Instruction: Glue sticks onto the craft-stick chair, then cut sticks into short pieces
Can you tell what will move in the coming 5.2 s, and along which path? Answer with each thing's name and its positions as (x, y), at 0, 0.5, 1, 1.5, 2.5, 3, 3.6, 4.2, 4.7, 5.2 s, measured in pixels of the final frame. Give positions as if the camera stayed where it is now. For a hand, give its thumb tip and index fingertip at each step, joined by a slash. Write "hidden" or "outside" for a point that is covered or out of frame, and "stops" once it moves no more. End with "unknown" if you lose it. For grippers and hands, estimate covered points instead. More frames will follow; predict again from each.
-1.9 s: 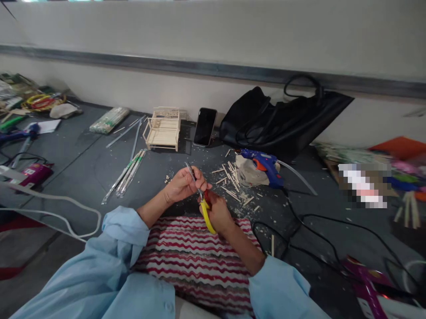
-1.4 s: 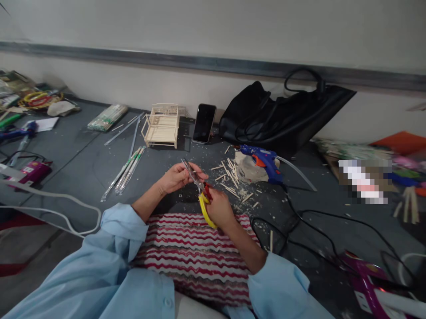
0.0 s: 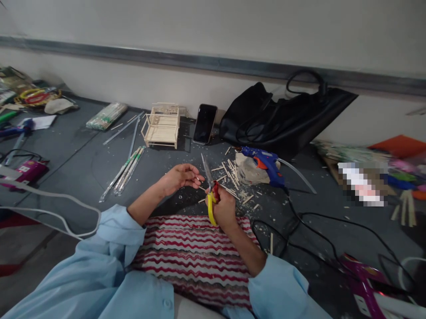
short wooden craft stick: (199, 183) (198, 183) (197, 173) (191, 170) (193, 168) (194, 168) (194, 167) (195, 166) (191, 167) (191, 167)
left hand: (198, 175)/(198, 173) (200, 174)/(197, 173) (198, 169)/(196, 170) (195, 167)/(191, 164) (195, 167)/(193, 162) (197, 169)/(194, 163) (198, 172)/(193, 165) (197, 167)/(192, 162) (195, 166)/(192, 161) (197, 170)/(193, 162)
right hand: (209, 198)/(207, 193) (209, 197)/(208, 193) (212, 196)/(209, 191) (210, 191)/(215, 185) (212, 192)/(217, 186) (213, 192)/(217, 185) (211, 194)/(216, 188) (213, 194)/(213, 191) (212, 193)/(215, 188) (212, 192)/(217, 187)

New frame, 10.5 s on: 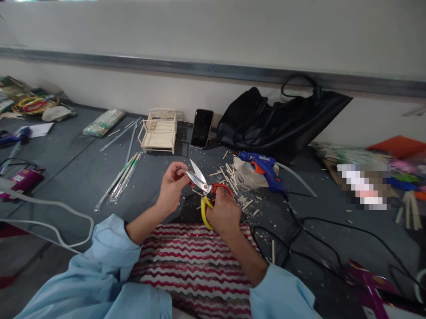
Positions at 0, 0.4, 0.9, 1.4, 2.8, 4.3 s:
short wooden craft stick: (186, 173) (187, 173) (190, 172) (188, 171) (191, 184) (187, 171)
left hand: (193, 175)/(186, 170) (193, 176)/(186, 171) (194, 174)/(186, 169) (190, 171)/(185, 166) (190, 187)/(191, 186) (193, 175)/(188, 162)

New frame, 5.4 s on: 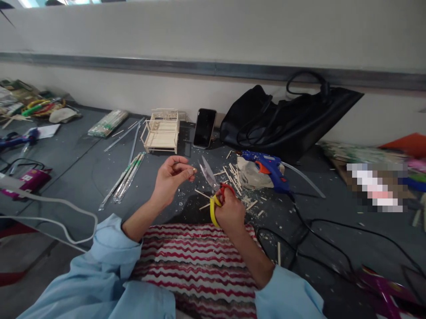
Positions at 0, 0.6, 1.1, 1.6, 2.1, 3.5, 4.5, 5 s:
scissors with yellow and red handles: (216, 189) (211, 190) (211, 191) (210, 193) (219, 186) (195, 213) (210, 191) (212, 193)
short wooden craft stick: (194, 169) (188, 170) (188, 170) (187, 169) (190, 173) hidden (199, 168) (205, 174)
left hand: (194, 170)/(186, 162) (192, 172)/(187, 163) (194, 173)/(187, 163) (194, 173)/(187, 163) (190, 172)/(188, 165) (213, 184)/(214, 187) (207, 169)/(204, 166) (208, 176)/(203, 167)
right hand: (217, 199)/(216, 195) (213, 198)/(216, 195) (212, 198)/(216, 195) (211, 201)/(215, 198) (217, 196)/(216, 193) (207, 210)/(207, 213) (210, 201)/(211, 194) (210, 200)/(212, 190)

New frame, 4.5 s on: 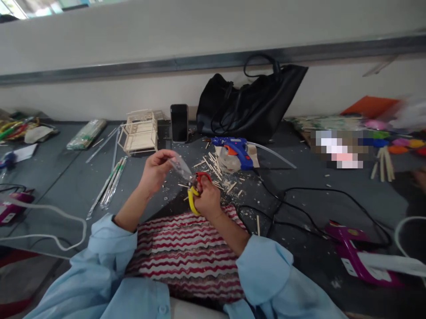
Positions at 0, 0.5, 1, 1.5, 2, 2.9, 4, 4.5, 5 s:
scissors with yellow and red handles: (192, 181) (195, 182) (190, 193) (190, 192) (189, 185) (188, 187) (188, 186) (191, 185) (191, 184)
short wooden craft stick: (172, 160) (177, 164) (175, 173) (177, 171) (177, 163) (174, 165) (178, 168) (179, 161) (177, 164)
left hand: (179, 160)/(177, 157) (179, 166)/(174, 158) (169, 166)/(187, 161) (172, 166)/(183, 169) (176, 162)/(175, 161) (172, 165)/(176, 170) (174, 161)/(181, 160) (176, 162)/(176, 159) (175, 167)/(177, 170)
right hand: (193, 189)/(193, 184) (194, 189)/(194, 179) (187, 200)/(183, 196) (186, 197)/(183, 196) (187, 197)/(184, 192) (189, 200)/(183, 192) (184, 197)/(184, 198) (186, 197)/(184, 196) unknown

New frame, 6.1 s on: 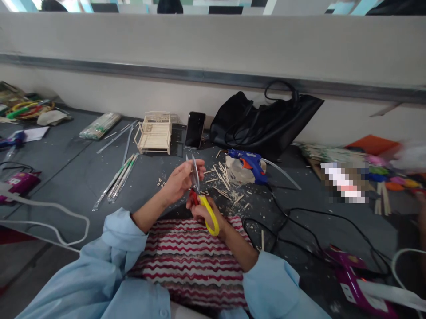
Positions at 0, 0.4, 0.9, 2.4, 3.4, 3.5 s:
left hand: (193, 164)/(200, 166) (193, 165)/(200, 167) (195, 164)/(199, 167) (193, 168)/(192, 172) (197, 167)/(192, 180) (197, 167)/(193, 179)
right hand: (192, 209)/(190, 206) (188, 210)/(189, 206) (187, 194)/(182, 194) (192, 207)/(188, 203) (195, 208)/(194, 202) (196, 208)/(194, 202)

